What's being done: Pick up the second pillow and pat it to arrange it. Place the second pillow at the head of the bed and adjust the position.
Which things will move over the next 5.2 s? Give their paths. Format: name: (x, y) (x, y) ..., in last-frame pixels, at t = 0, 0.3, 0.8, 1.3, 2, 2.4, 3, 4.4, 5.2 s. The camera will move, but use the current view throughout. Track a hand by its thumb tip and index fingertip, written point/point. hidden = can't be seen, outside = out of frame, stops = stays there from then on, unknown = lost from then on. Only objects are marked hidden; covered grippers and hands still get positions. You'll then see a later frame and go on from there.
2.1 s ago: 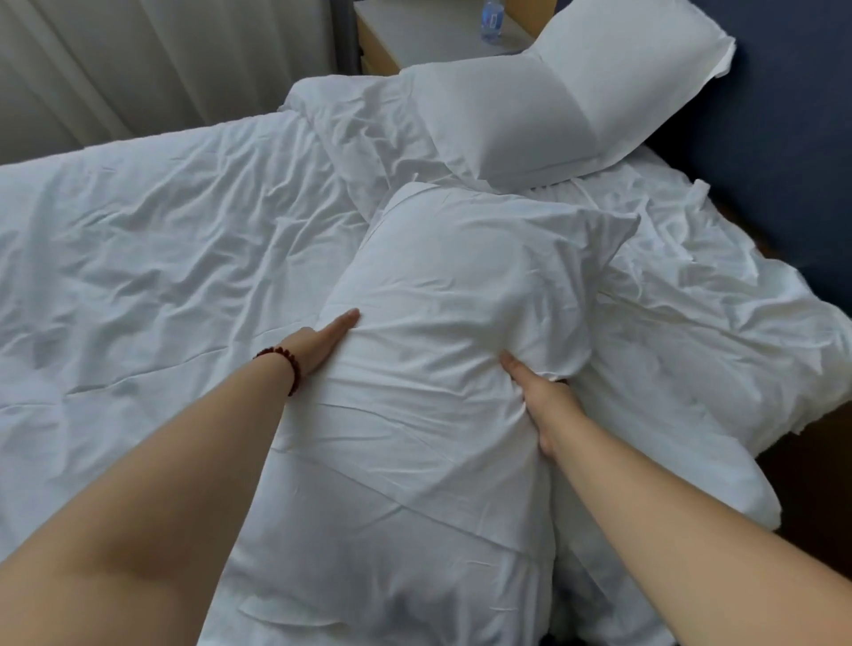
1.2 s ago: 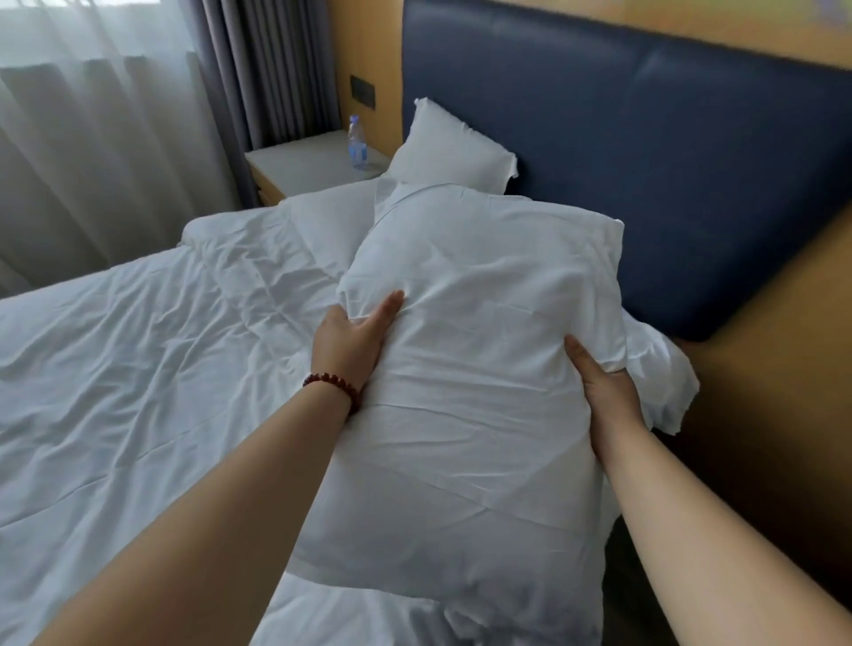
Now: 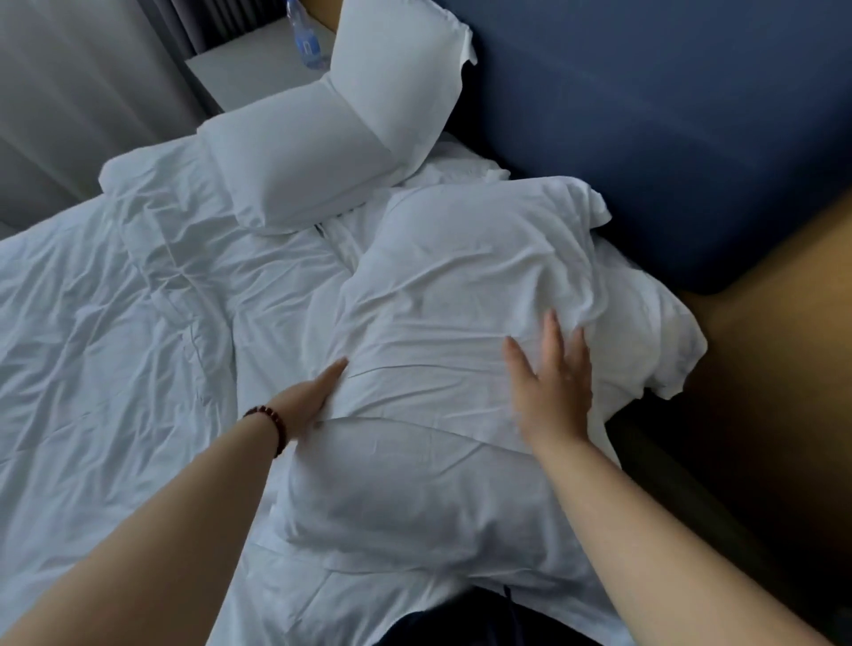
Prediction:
white pillow: (453, 373) (452, 392) (497, 357) (542, 335) (650, 357) (698, 347) (718, 325) (477, 246) (468, 254)
left hand: (349, 353)/(342, 381) (363, 372)/(370, 406) (467, 403)/(502, 435) (530, 433)/(551, 405) (648, 382)/(712, 315) (714, 363)/(748, 300) (707, 322)/(696, 264) (475, 196)/(466, 185) (363, 223)/(301, 217)
right hand: (507, 341)/(552, 311) (388, 387)/(436, 331) (447, 485)/(543, 379) (548, 460)/(612, 381) (726, 417)/(783, 377) (684, 421)/(807, 427) (719, 380)/(804, 400) (501, 206)/(510, 190) (535, 253)/(594, 221)

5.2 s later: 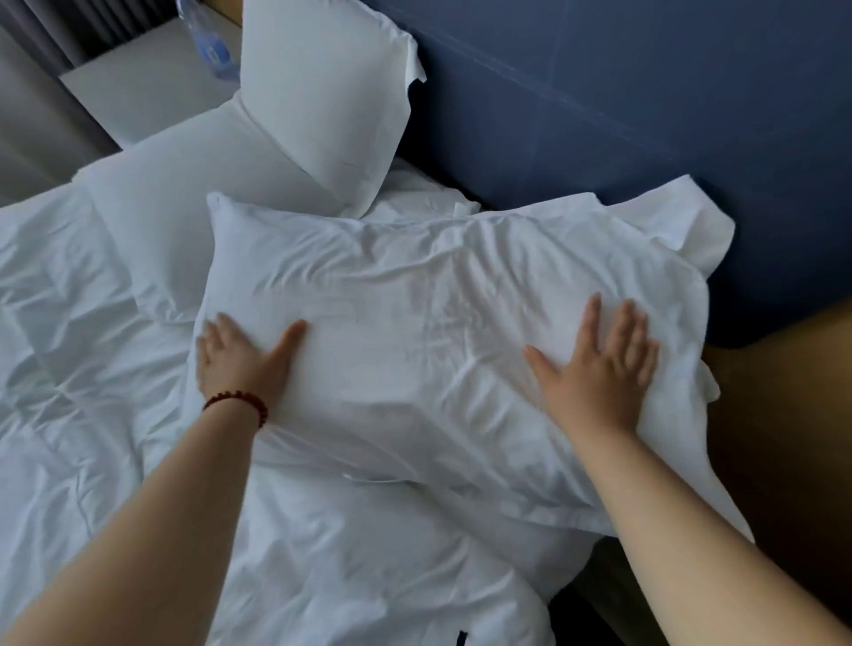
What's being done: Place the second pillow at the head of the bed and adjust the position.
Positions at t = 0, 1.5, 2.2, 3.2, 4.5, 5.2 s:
white pillow: (446, 353) (496, 348) (505, 335) (493, 272) (493, 282) (493, 289)
left hand: (300, 324)/(215, 317) (459, 318)/(384, 330) (379, 351)/(350, 381) (345, 339)/(351, 368) (349, 450)/(352, 453) (370, 446)/(374, 448)
right hand: (533, 344)/(603, 298) (629, 315)/(665, 342) (569, 102)/(652, 90) (489, 115)/(550, 69) (456, 447)/(438, 466) (440, 534)/(447, 574)

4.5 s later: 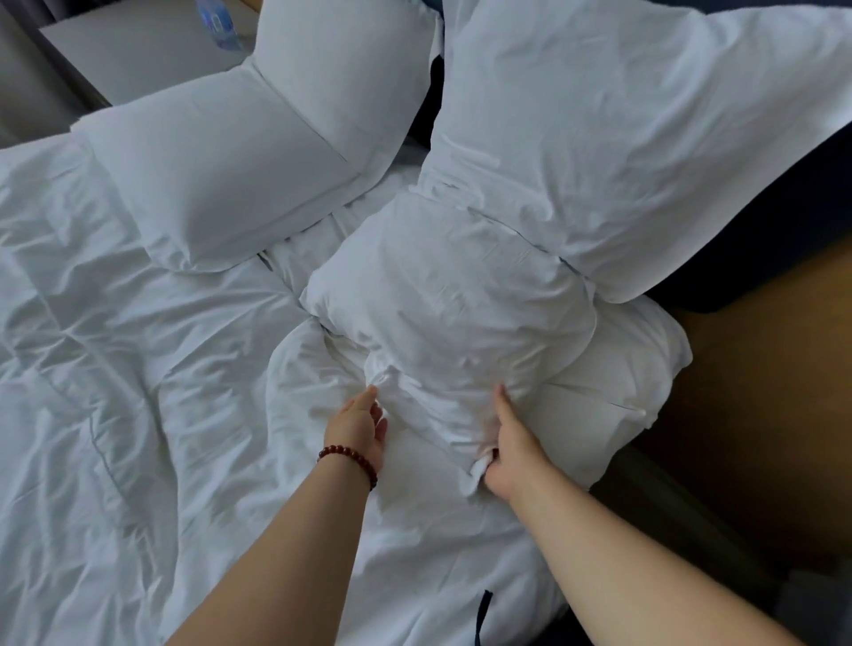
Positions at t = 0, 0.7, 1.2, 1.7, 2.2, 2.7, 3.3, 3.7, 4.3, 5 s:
white pillow: (519, 233) (520, 238) (506, 230) (480, 230) (480, 241) (470, 248) (465, 251) (457, 244) (452, 250) (442, 260)
left hand: (378, 389)/(380, 393) (397, 387)/(399, 391) (381, 389)/(386, 391) (362, 375)/(370, 374) (353, 344)/(360, 347) (327, 335)/(339, 336) (319, 323)/(329, 321) (294, 311)/(301, 317) (276, 289)/(288, 299) (272, 305)/(275, 309)
right hand: (482, 383)/(460, 406) (469, 459)/(476, 495) (416, 396)/(427, 386) (380, 313)/(355, 283) (387, 313)/(366, 284) (354, 312)/(337, 273) (358, 302)/(349, 263) (344, 303)/(334, 260) (310, 260)/(306, 239) (309, 239)/(328, 238)

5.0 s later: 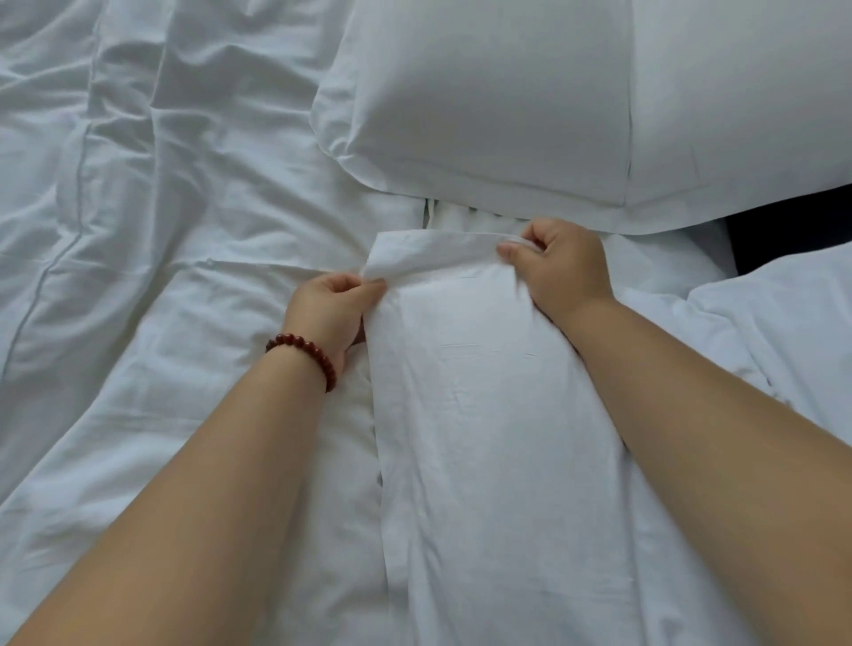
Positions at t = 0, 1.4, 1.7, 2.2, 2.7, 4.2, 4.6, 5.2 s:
white pillow: (652, 446) (777, 580) (770, 621) outside outside outside outside outside
left hand: (387, 283)/(386, 290) (386, 603)/(399, 644) (358, 580)/(368, 608) outside outside outside outside outside
right hand: (501, 242)/(524, 260) outside/(497, 562) (438, 641)/(475, 554) outside/(431, 634) outside outside outside outside

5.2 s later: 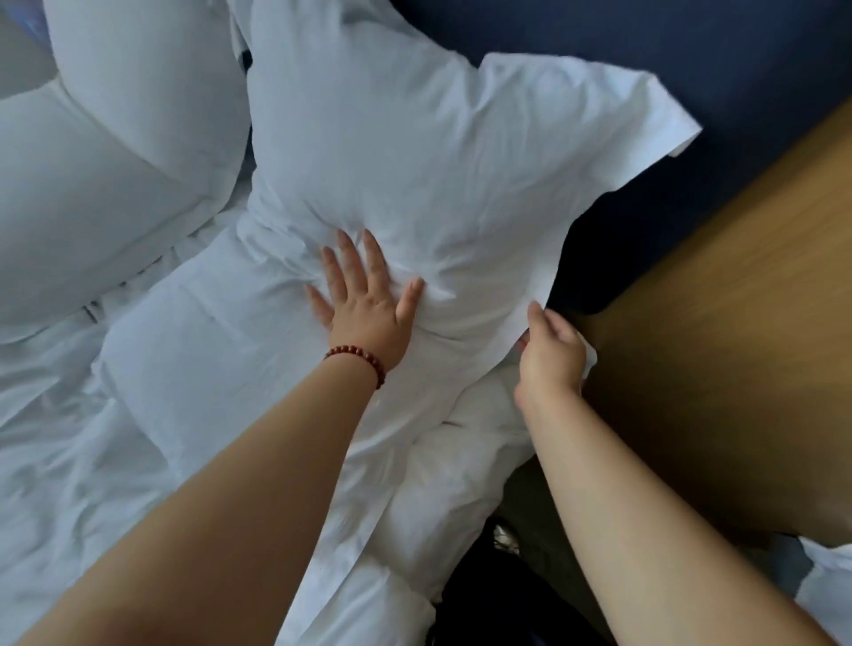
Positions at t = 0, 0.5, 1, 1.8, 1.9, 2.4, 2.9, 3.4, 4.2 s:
white pillow: (366, 286) (352, 261) (337, 270) (328, 259) (326, 248) (335, 215) (317, 213) (324, 221) (307, 185)
left hand: (417, 278)/(365, 231) (427, 124)/(367, 71) (416, 180)/(372, 118) (260, 205)/(245, 195) (229, 194)/(227, 195) (258, 166)/(274, 198) (249, 205)/(255, 221) (232, 219)/(234, 229) outside
right hand: (534, 302)/(531, 304) (608, 193)/(596, 194) (566, 177)/(569, 186) (258, 122)/(248, 87) (265, 128)/(261, 98) (250, 123)/(261, 93) (251, 118)/(261, 92) (255, 121)/(264, 93) (317, 24)/outside

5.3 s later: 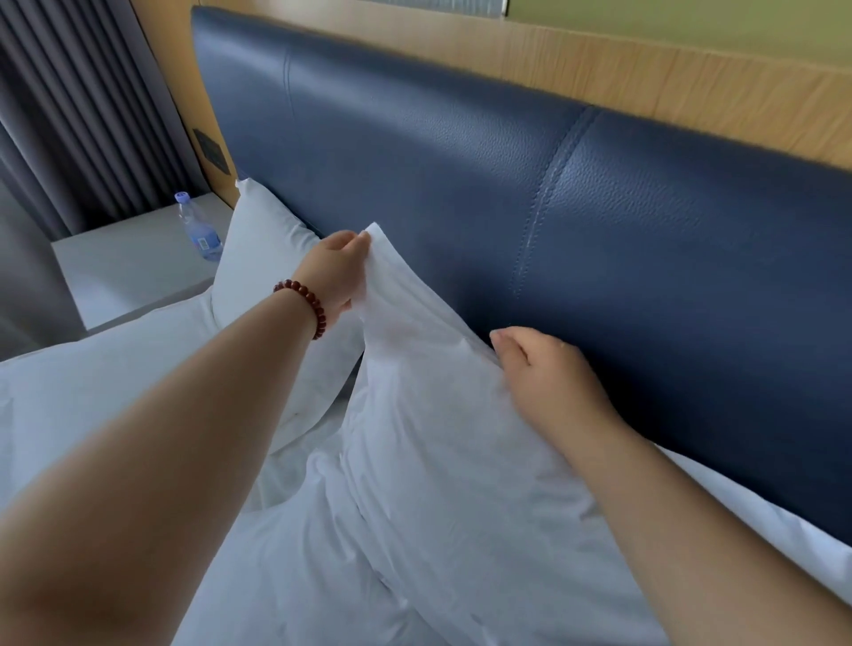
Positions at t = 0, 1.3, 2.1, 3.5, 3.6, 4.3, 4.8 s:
white pillow: (433, 513) (419, 513) (472, 562) outside outside outside (513, 621)
left hand: (363, 232)/(374, 252) (364, 274)/(350, 261) (511, 351)/(512, 343) (742, 560)/(688, 490) (723, 556)/(673, 498) (610, 465)/(583, 424) (553, 435)/(544, 379)
right hand: (495, 330)/(486, 345) (478, 341)/(476, 369) (528, 443)/(559, 410) (845, 607)/(840, 598) outside (687, 527)/(676, 487) (644, 509)/(651, 455)

